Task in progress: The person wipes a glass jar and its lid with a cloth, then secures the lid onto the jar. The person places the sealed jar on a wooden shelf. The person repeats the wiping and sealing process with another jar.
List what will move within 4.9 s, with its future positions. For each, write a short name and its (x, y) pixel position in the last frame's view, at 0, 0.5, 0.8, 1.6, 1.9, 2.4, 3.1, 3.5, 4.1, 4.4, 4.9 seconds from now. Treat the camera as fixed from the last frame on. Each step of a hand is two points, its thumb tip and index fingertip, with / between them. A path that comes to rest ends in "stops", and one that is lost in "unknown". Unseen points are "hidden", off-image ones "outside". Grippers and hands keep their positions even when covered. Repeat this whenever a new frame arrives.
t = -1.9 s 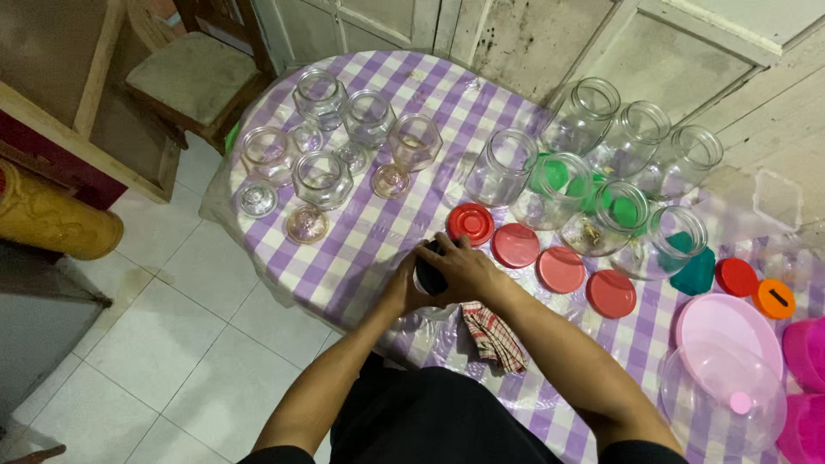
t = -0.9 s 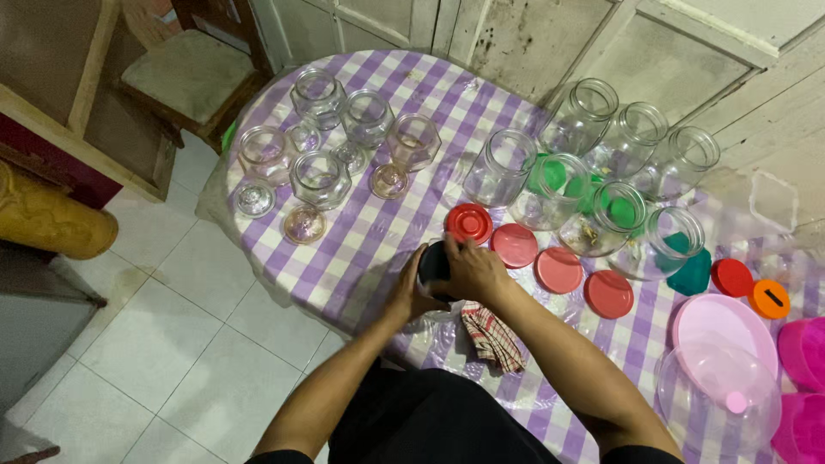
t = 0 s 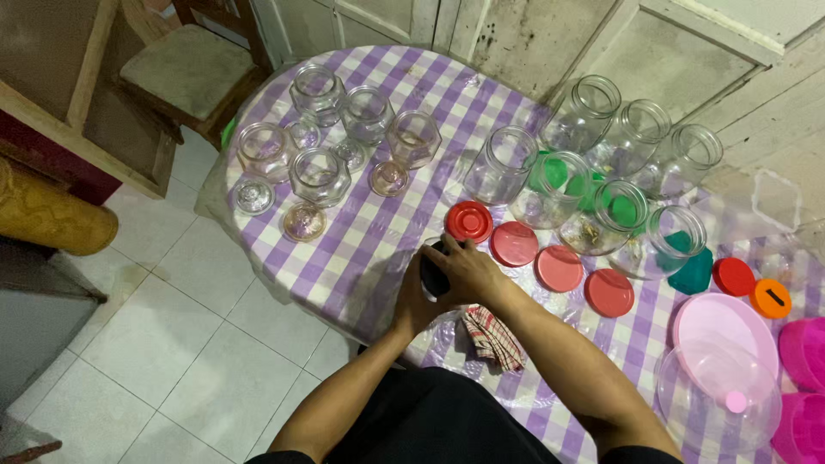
round clear glass jar: (437, 278) (438, 279) (444, 284) (444, 279) (437, 279) (398, 314) outside outside outside hidden hidden
black jar lid: (442, 267) (445, 266) (455, 270) (455, 251) (443, 250) (390, 289) outside outside hidden hidden hidden
left hand: (458, 304)/(423, 250) (456, 298)/(424, 246) (441, 314)/(415, 255) (433, 298)/(418, 252) (427, 302)/(405, 259) (402, 344)/(355, 307) outside outside outside unknown
right hand: (444, 305)/(420, 246) (434, 300)/(437, 237) (454, 300)/(487, 247) (449, 299)/(475, 273) (447, 300)/(470, 281) (418, 331)/(429, 292) outside outside outside unknown

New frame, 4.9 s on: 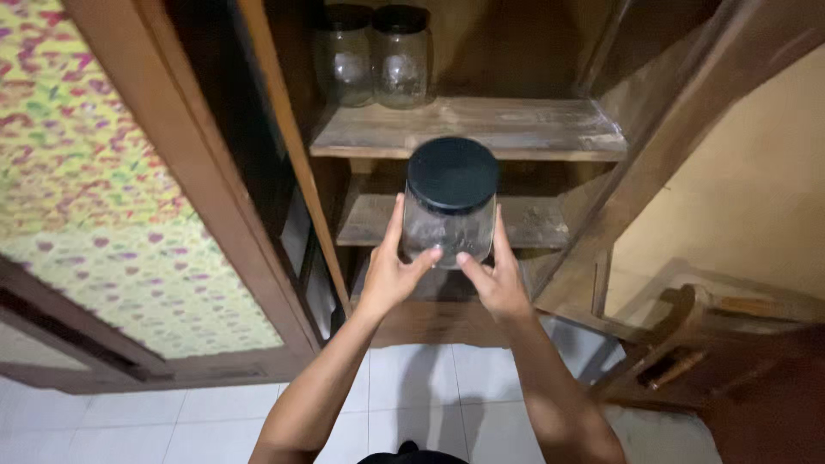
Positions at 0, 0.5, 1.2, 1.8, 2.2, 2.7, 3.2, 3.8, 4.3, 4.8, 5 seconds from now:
round clear glass jar: (449, 215) (446, 77) (421, 11) (408, 13) (408, 19) (407, 21) (402, 27) (411, 31) (411, 31) hidden hidden
black jar lid: (452, 173) (450, 32) outside outside outside outside outside outside outside hidden hidden
left hand: (439, 254)/(396, 193) (434, 159)/(395, 112) (414, 95)/(382, 63) (408, 88)/(379, 59) (414, 95)/(378, 58) (410, 92)/(382, 58) (407, 96)/(379, 64) (407, 112)/(379, 75) (370, 164)/(363, 149) (223, 295)/(212, 292) (159, 420)/(144, 420)
right hand: (462, 258)/(494, 205) (453, 160)/(477, 118) (428, 96)/(449, 65) (422, 87)/(443, 61) (423, 86)/(446, 67) (420, 87)/(441, 72) (417, 89)/(434, 78) (422, 101)/(443, 83) (395, 151)/(397, 138) (254, 264)/(245, 260) (192, 363)/(177, 362)

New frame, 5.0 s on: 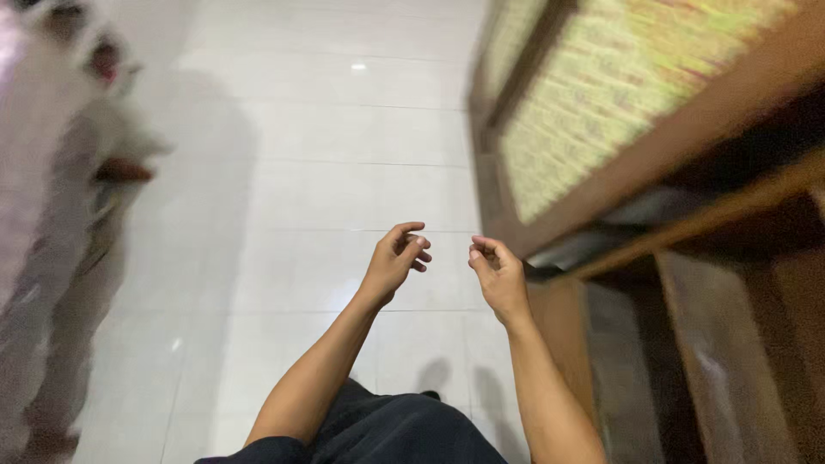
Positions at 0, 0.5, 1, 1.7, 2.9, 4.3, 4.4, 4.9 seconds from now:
left hand: (421, 240)/(423, 227) (144, 303)/(149, 290) outside outside outside outside outside outside
right hand: (473, 254)/(473, 240) (212, 281)/(210, 271) (22, 349)/(28, 343) outside outside outside outside outside

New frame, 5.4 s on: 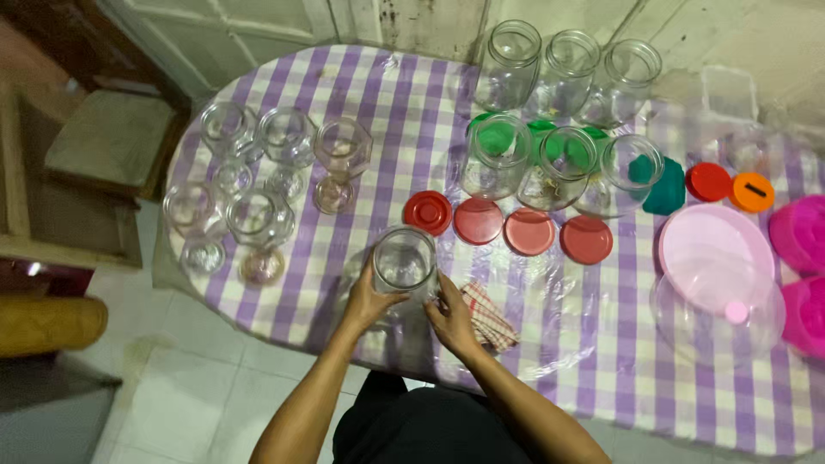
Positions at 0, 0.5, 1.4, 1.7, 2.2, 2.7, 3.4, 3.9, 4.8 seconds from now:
tall clear glass jar: (406, 268) (397, 283) (372, 296) (362, 300) (360, 311) (368, 295) (373, 308) (370, 294) (360, 309)
red and white checkered cloth: (487, 317) (476, 306) (374, 290) (405, 267) (386, 260) (377, 264) (404, 255) (383, 263) (367, 281)
left hand: (409, 300)/(377, 243) (407, 311)/(364, 259) (369, 313)/(334, 259) (348, 324)/(326, 276) (347, 325)/(321, 281) (376, 298)/(344, 259) (361, 303)/(330, 269) (372, 302)/(343, 257) (356, 312)/(322, 266)
right hand: (425, 303)/(440, 272) (440, 315)/(443, 284) (383, 313)/(369, 285) (394, 291)/(395, 257) (380, 270)/(369, 258) (381, 280)/(371, 252) (400, 269)/(393, 252) (383, 276)/(376, 252) (372, 304)/(360, 281)

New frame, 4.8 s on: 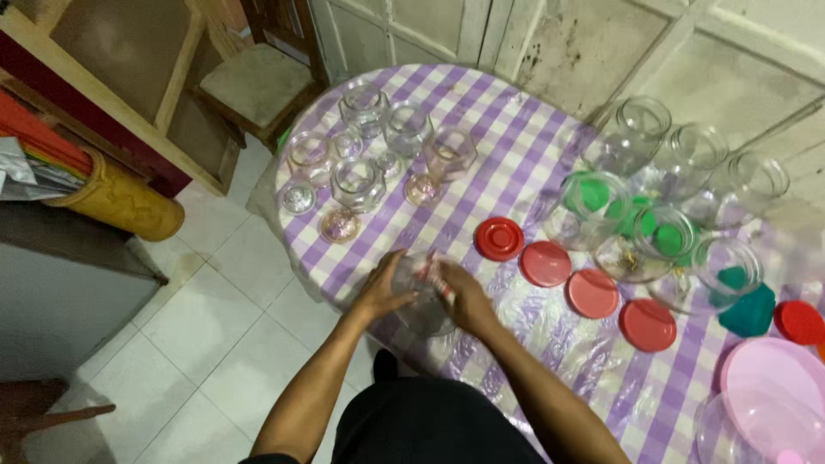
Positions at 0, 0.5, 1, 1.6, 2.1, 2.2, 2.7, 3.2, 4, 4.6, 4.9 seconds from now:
tall clear glass jar: (423, 295) (420, 295) (437, 276) (434, 290) (429, 293) (437, 292) (424, 280) (430, 275) (435, 287) (439, 285) (428, 278)
red and white checkered cloth: (434, 275) (452, 279) (451, 256) (448, 261) (442, 277) (444, 261) (440, 265) (475, 262) (480, 263) (465, 244) (437, 265)
left hand: (420, 296)/(404, 244) (397, 273)/(386, 256) (439, 288)/(426, 237) (429, 312)/(430, 254) (426, 299)/(409, 252) (435, 305)/(424, 254) (420, 304)/(411, 247) (419, 296)/(404, 246) (428, 281)/(412, 242) (429, 323)/(446, 273) (418, 304)/(417, 246)
right hand: (438, 293)/(435, 269) (454, 296)/(454, 277) (452, 275)/(457, 249) (449, 280)/(451, 253) (441, 298)/(437, 271) (441, 270)/(444, 248) (446, 288)/(441, 261) (477, 268)/(475, 250) (477, 265)/(473, 251) (463, 253)/(464, 248) (442, 285)/(443, 262)

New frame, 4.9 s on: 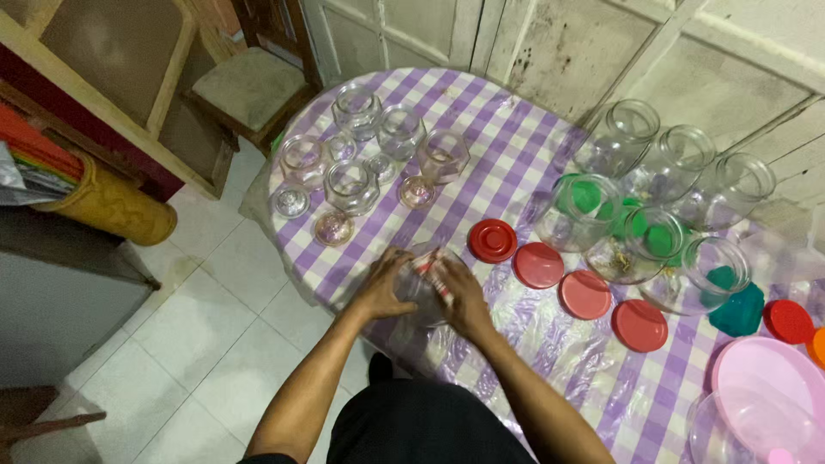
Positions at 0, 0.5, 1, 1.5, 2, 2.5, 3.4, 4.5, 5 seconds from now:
tall clear glass jar: (424, 285) (422, 287) (432, 299) (423, 295) (418, 296) (434, 292) (419, 289) (429, 295) (422, 294)
red and white checkered cloth: (433, 272) (439, 276) (440, 265) (449, 265) (425, 274) (465, 263) (430, 263) (435, 268) (436, 280)
left hand: (415, 311)/(413, 253) (417, 299)/(405, 252) (436, 314)/(422, 258) (416, 308)/(401, 257) (420, 310)/(405, 258) (429, 289)/(411, 250) (420, 303)/(405, 252) (424, 324)/(426, 270) (422, 296)/(400, 254)
right hand: (438, 292)/(439, 269) (444, 299)/(446, 272) (436, 276)/(435, 253) (454, 278)/(457, 256) (427, 295)/(426, 266) (464, 273)/(470, 255) (432, 290)/(433, 262) (441, 287)/(437, 261) (438, 308)/(435, 281)

